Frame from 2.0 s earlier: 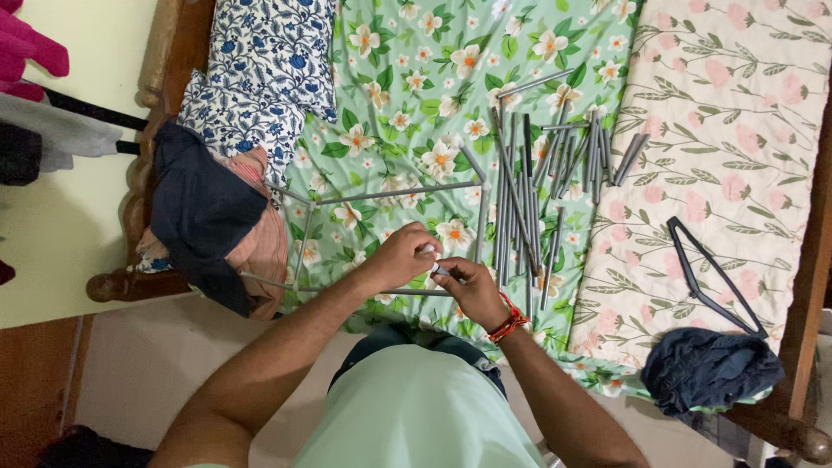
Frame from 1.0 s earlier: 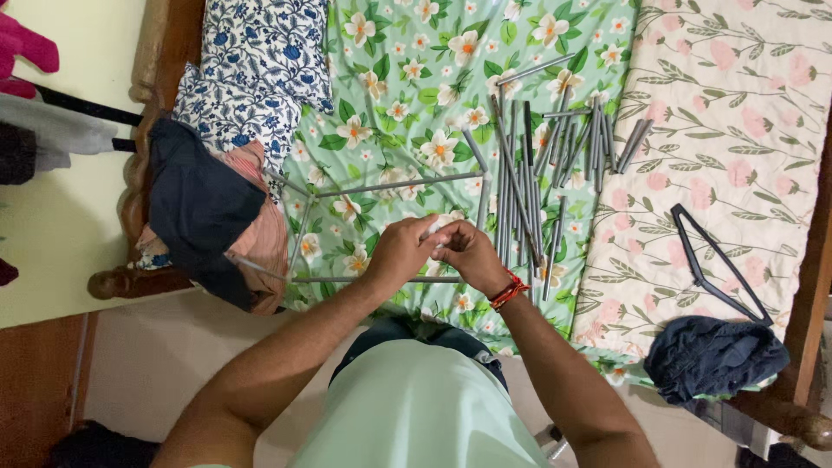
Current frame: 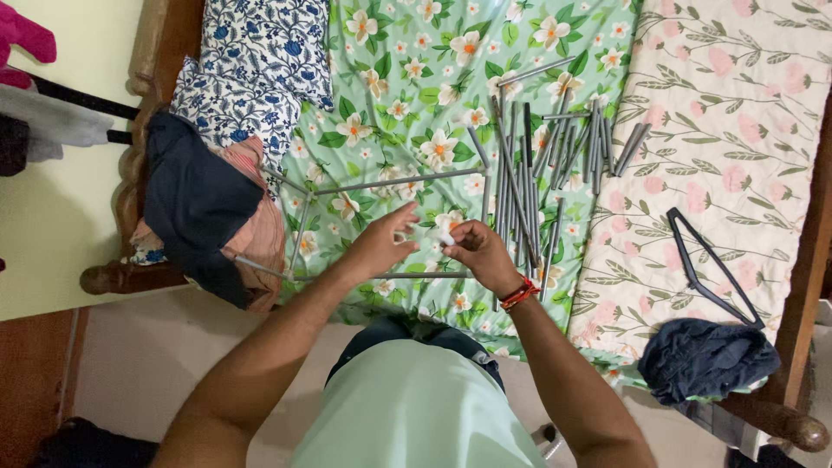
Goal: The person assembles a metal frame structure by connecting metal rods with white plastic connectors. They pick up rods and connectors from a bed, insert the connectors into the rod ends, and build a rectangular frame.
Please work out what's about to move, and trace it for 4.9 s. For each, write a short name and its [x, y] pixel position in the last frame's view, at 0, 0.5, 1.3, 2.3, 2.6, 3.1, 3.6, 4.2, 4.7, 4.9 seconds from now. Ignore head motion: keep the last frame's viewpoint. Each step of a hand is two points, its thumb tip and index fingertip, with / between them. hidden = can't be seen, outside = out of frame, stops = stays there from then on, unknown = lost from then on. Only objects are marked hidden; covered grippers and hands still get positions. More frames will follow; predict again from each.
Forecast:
gray metal rod frame: [389, 227] [397, 218] [393, 199] [388, 160] [391, 155] [400, 162] [397, 161] [391, 143] [387, 148] [394, 155]
white plastic connector: [443, 234] [497, 217] [504, 191] [498, 91] [490, 73] [494, 80] [498, 88] [496, 77] [510, 80] [527, 88]
left hand: [418, 246]/[417, 201] [297, 260]/[272, 242] [293, 270]/[292, 264] [280, 224]/[280, 220] [288, 211]/[287, 210] [316, 242]/[312, 241] [334, 239]/[328, 237] [343, 226]/[337, 221] [371, 208]/[368, 198] [388, 199]/[386, 184]
right hand: [447, 249]/[452, 237] [498, 229]/[502, 219] [503, 193]/[510, 187] [493, 106]/[507, 93] [476, 155]/[484, 147] [432, 186]/[428, 180] [432, 198]/[428, 196] [411, 174]/[422, 175] [406, 170]/[405, 162] [418, 180]/[413, 162]

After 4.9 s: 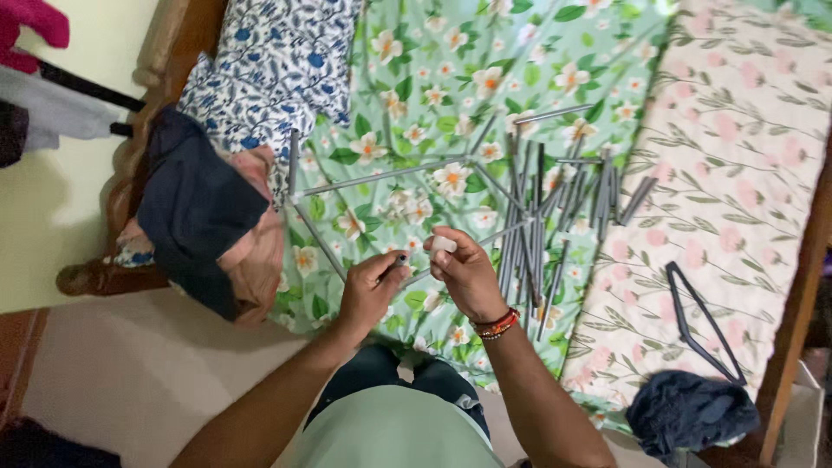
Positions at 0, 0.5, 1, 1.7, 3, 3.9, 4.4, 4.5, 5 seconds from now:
gray metal rod frame: [416, 221] [419, 230] stops
white plastic connector: [567, 172] [568, 208] [569, 212] [574, 218] stops
white plastic connector: [443, 244] [446, 259] [443, 259] [437, 257] [437, 254] [437, 259] [439, 263] [441, 263] [435, 258]
left hand: [405, 268]/[404, 251] [421, 271]/[424, 255] stops
right hand: [441, 251]/[436, 231] [445, 268]/[442, 245] [436, 263]/[436, 249] [433, 272]/[435, 253] [435, 271]/[433, 238] [435, 273]/[431, 239] [445, 270]/[431, 267] [449, 270]/[438, 271] [447, 261]/[446, 263]

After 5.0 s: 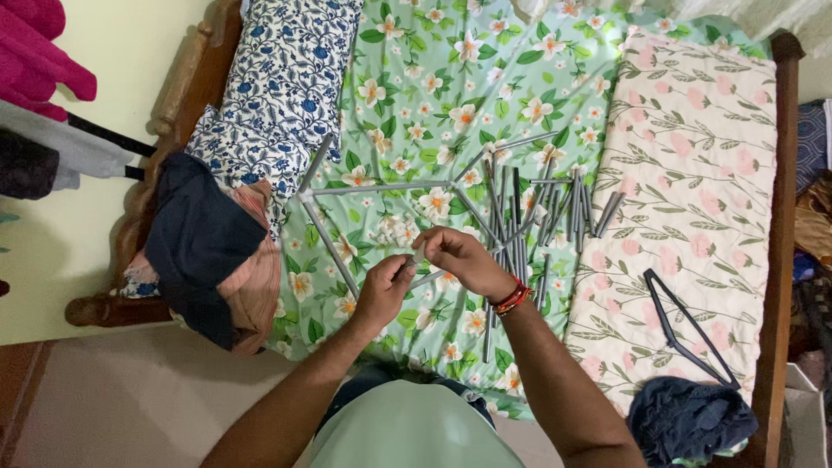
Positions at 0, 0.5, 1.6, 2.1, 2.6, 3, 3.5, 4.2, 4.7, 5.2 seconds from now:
white plastic connector: [420, 252] [427, 252] [423, 249] [428, 243] [423, 246] [423, 247] [434, 245] [440, 254] [425, 258] [422, 258]
right hand: [431, 255]/[429, 255] [432, 262]/[424, 252] [417, 262]/[418, 233] [420, 259]/[422, 230] [428, 255]/[426, 235] [428, 256]/[428, 241] [432, 257]/[438, 237] [452, 243]/[439, 253] [433, 239]/[430, 257] [430, 242]/[426, 261]

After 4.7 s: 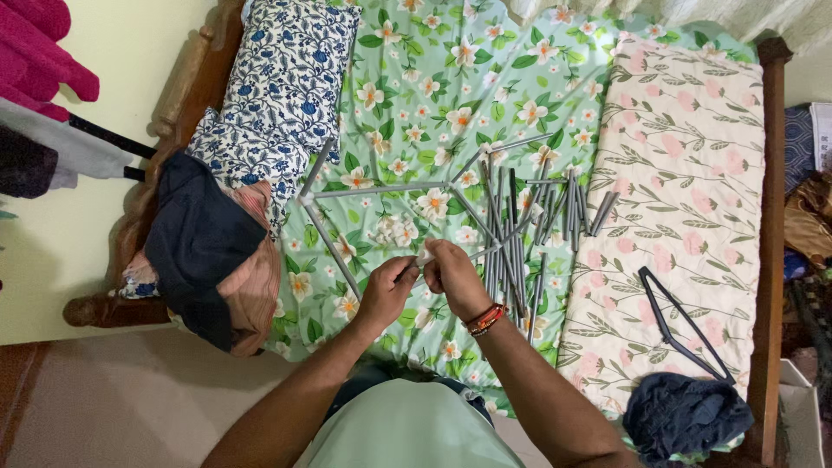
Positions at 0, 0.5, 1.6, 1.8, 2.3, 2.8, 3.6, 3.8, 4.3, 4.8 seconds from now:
white plastic connector: [536, 209] [539, 208] [536, 210] [534, 210] [527, 203] [518, 191] stops
white plastic connector: [424, 259] [421, 258] [411, 240] [393, 233] [362, 185] [339, 184] [326, 202] [328, 196] [339, 191] [358, 196]
left hand: [415, 269]/[416, 258] [419, 271]/[419, 262] [427, 306]/[428, 298] [426, 310]/[429, 301] [441, 319]/[445, 311] [445, 318]/[454, 309] [452, 321]/[463, 307] [452, 323]/[462, 311] [339, 229]/[329, 216] [348, 213]/[349, 204]
right hand: [432, 240]/[429, 257] [429, 243]/[425, 262] [415, 251]/[407, 233] [398, 243]/[389, 228] [366, 184]/[353, 177] [344, 180]/[332, 179] [333, 199]/[320, 196] [334, 192]/[323, 190] [344, 188]/[332, 184] [364, 191]/[353, 188]

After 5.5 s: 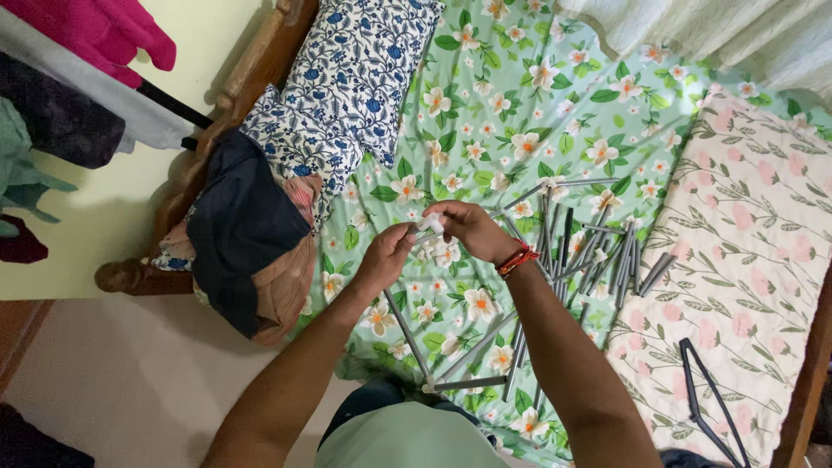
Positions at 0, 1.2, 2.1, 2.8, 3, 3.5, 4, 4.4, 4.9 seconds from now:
gray metal rod frame: [462, 286] [458, 288] [459, 274] [455, 267] [455, 267] [448, 272] [455, 272] [460, 279] [450, 277]
white plastic connector: [599, 256] [600, 262] [596, 262] [590, 266] [589, 266] [571, 269] hidden hidden hidden
white plastic connector: [432, 224] [407, 236] [375, 254] [375, 256] [375, 256] [353, 269] [355, 280] [353, 289] [347, 274]
white plastic connector: hidden hidden hidden hidden hidden hidden hidden [452, 279] [433, 288]
left hand: [414, 234]/[416, 227] [410, 237]/[411, 228] [374, 258]/[376, 247] [369, 259]/[376, 247] [369, 262]/[376, 250] [356, 269]/[357, 260] [360, 282]/[357, 265] [361, 305]/[353, 295] [379, 369]/[384, 349]
right hand: [437, 220]/[426, 217] [472, 218]/[459, 210] [414, 268]/[408, 256] [382, 256]/[378, 246] [382, 254]/[377, 246] [436, 288]/[437, 274] [449, 295]/[450, 279] [452, 294]/[446, 281] [439, 292]/[437, 281]

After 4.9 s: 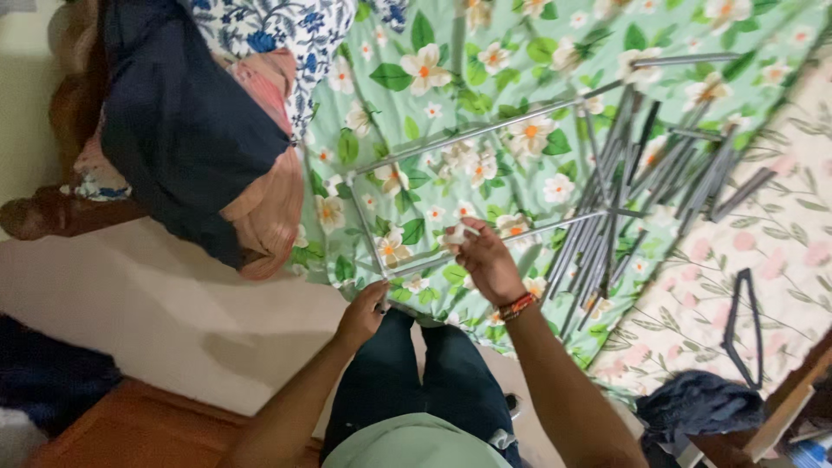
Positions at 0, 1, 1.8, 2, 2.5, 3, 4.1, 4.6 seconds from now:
gray metal rod frame: [478, 190] [512, 306] [485, 219] [490, 211] [480, 221] [473, 214] stops
white plastic connector: [456, 235] outside [448, 355] [430, 351] [419, 320] hidden hidden hidden
left hand: [383, 307]/[388, 284] [433, 367]/[425, 362] [400, 321]/[403, 312] [403, 318]/[405, 311] [401, 317]/[405, 310] [402, 316]/[405, 308] [388, 288]/[389, 287] [396, 285]/[398, 284]
right hand: [465, 243]/[462, 223] outside/[518, 453] [448, 345]/[451, 345] [431, 343]/[431, 342] [422, 314]/[414, 309] [413, 284]/[411, 288] [411, 282]/[411, 284] [415, 278]/[413, 280]

